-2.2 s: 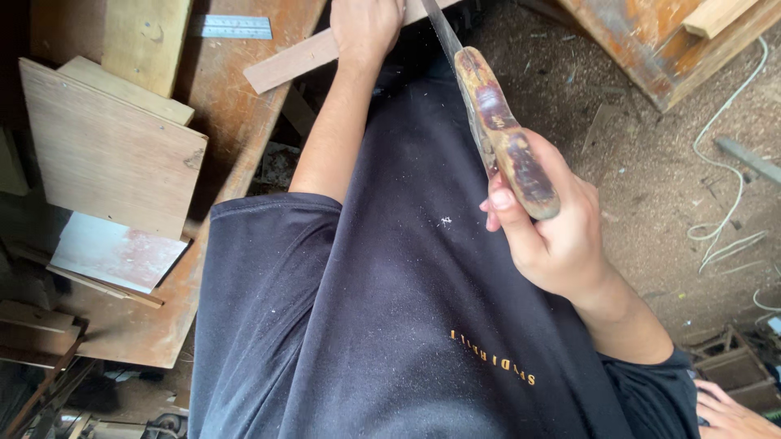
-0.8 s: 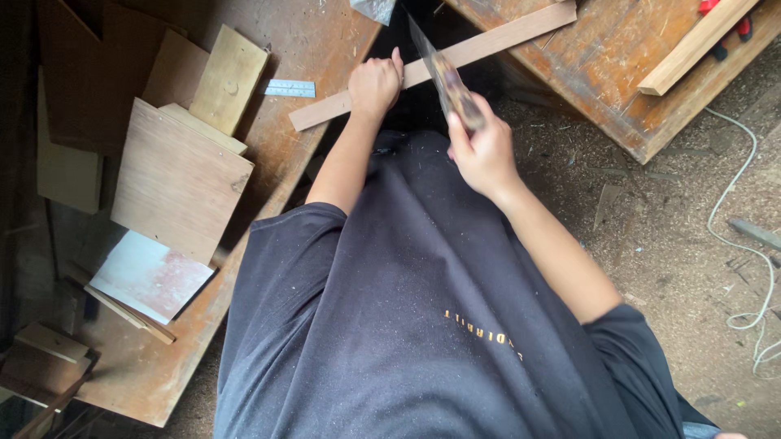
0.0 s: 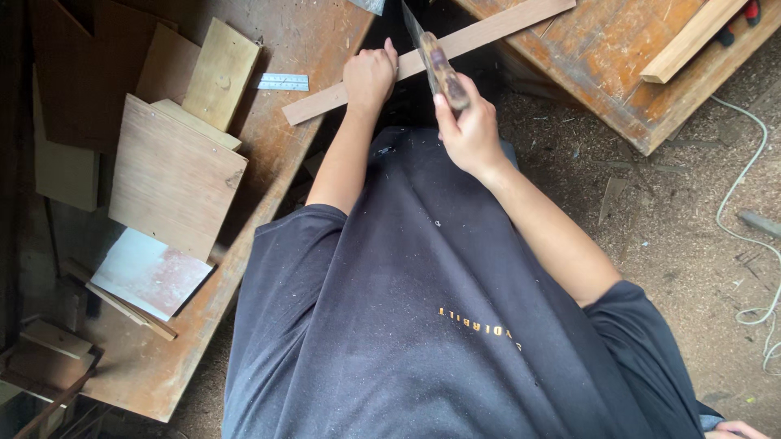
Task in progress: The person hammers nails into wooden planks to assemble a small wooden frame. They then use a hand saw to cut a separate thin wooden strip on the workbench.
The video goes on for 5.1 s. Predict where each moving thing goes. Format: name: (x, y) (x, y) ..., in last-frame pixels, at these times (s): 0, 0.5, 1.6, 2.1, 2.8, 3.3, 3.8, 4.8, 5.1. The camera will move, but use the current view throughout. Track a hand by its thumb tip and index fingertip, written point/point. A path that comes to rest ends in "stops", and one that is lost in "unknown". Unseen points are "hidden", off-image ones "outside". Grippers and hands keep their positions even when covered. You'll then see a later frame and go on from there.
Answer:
hand saw with wooden handle: (436, 61) (460, 92) (431, 107) (445, 65) (450, 82) (456, 99) (432, 63) (449, 103) (428, 76)
thin wooden strip: (432, 54) (429, 50) (428, 47) (417, 57) (421, 51) (419, 52) stops
right hand: (435, 97)/(439, 77) (476, 152)/(475, 124) (433, 171)/(450, 136) (449, 94)/(446, 82) (457, 136)/(449, 118) (468, 160)/(462, 144) (419, 95)/(421, 89) (461, 171)/(456, 151) (426, 127)/(424, 112)

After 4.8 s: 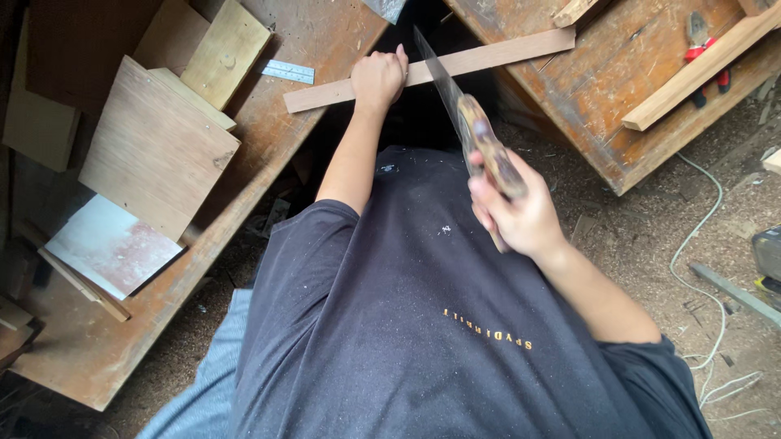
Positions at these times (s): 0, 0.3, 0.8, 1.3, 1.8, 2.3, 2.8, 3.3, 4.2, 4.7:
hand saw with wooden handle: (471, 119) (450, 93) (469, 121) (449, 95) (446, 84) (473, 133) (451, 87) (438, 79) (442, 70) (452, 87)
right hand: (475, 183)/(471, 165) (442, 140)/(442, 125) (472, 182)/(470, 164) (442, 145)/(442, 131) (436, 123)/(435, 111) (471, 205)/(469, 178) (441, 126)/(441, 113) (422, 118)/(426, 106) (429, 110)/(431, 101) (442, 128)/(441, 116)

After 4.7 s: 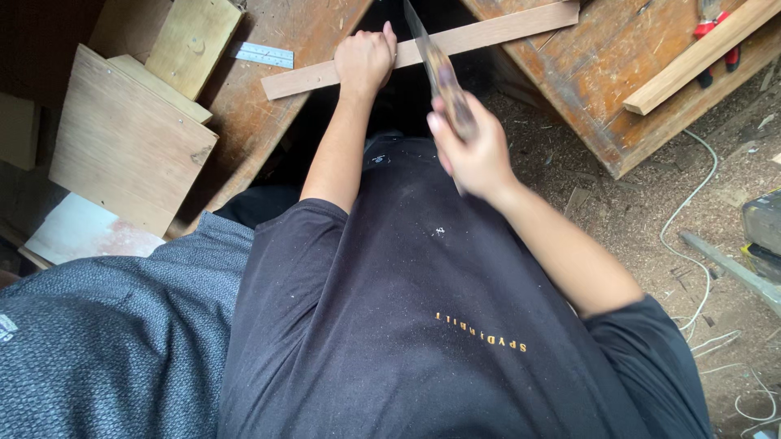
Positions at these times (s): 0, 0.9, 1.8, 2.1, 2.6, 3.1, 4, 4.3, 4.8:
hand saw with wooden handle: (442, 73) (456, 93) (454, 103) (439, 71) (430, 67) (464, 130) (432, 57) (449, 83) (431, 55)
right hand: (431, 118)/(430, 105) (450, 145)/(449, 130) (452, 167)/(450, 148) (428, 125)/(428, 110) (416, 118)/(417, 104) (459, 200)/(456, 177) (420, 96)/(419, 83) (440, 138)/(439, 119) (415, 93)/(416, 80)

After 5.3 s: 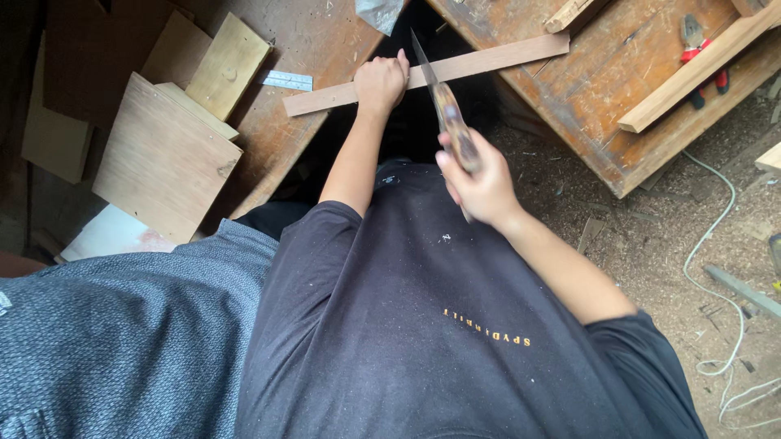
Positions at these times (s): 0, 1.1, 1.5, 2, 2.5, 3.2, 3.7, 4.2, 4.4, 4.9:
hand saw with wooden handle: (447, 105) (454, 108) (436, 76) (453, 131) (451, 104) (449, 97) (440, 69) (462, 101) (449, 81) (460, 100)
left hand: (403, 49)/(392, 75) (402, 51)/(392, 75) (403, 50)/(393, 75) (402, 47)/(393, 72) (403, 45)/(394, 70) (405, 45)/(395, 69) (404, 43)/(395, 71) (408, 43)/(396, 68) (406, 40)/(397, 66) (414, 42)/(401, 61)
right hand: (442, 158)/(442, 145) (452, 167)/(451, 152) (423, 115)/(424, 104) (446, 200)/(446, 176) (441, 164)/(441, 145) (443, 152)/(441, 134) (426, 99)/(426, 87) (458, 152)/(455, 133) (439, 121)/(439, 104) (460, 141)/(456, 126)

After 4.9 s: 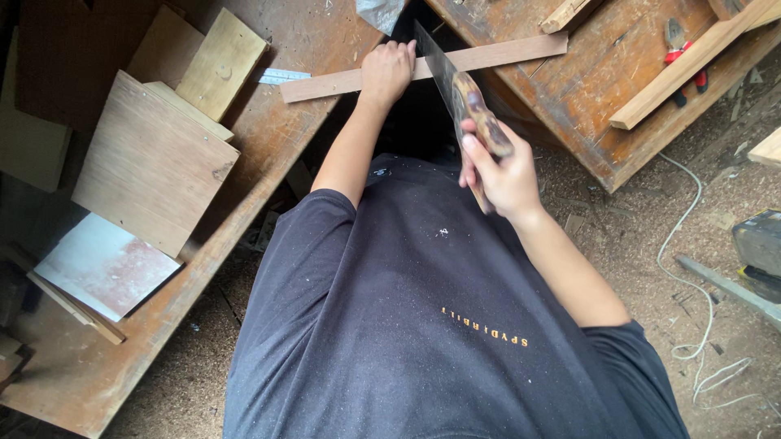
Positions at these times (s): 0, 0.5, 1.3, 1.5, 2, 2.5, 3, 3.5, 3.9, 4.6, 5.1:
hand saw with wooden handle: (465, 98) (473, 125) (469, 119) (446, 86) (474, 123) (477, 123) (459, 87) (452, 81) (475, 125) (478, 137) (463, 107)
right hand: (465, 138)/(460, 123) (480, 184)/(475, 161) (475, 167)/(469, 151) (442, 123)/(437, 112) (475, 179)/(472, 159) (477, 180)/(474, 160) (454, 137)/(451, 122) (446, 128)/(444, 110) (474, 189)/(469, 171) (476, 207)/(472, 184) (460, 172)/(457, 149)

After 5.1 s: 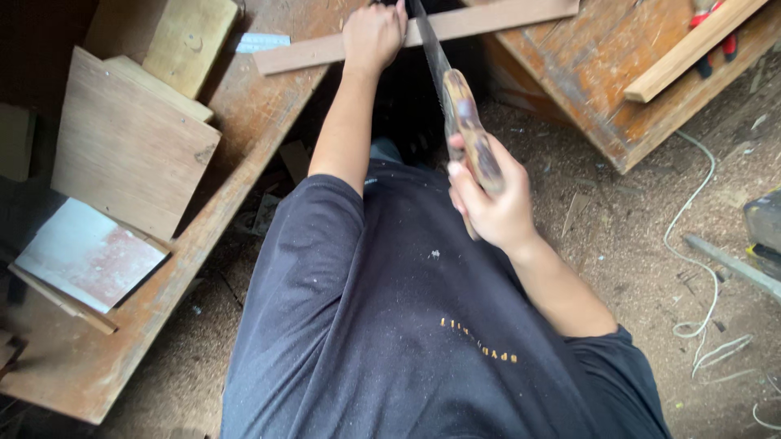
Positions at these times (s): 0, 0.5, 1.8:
hand saw with wooden handle: (459, 98) (438, 49) (452, 100)
thin wooden strip: (417, 32) (419, 38) (419, 48)
left hand: (403, 3)/(391, 26) (404, 8)/(393, 30) (400, 18)/(387, 45)
right hand: (454, 168)/(452, 143) (425, 83)/(422, 69) (446, 158)/(443, 142)

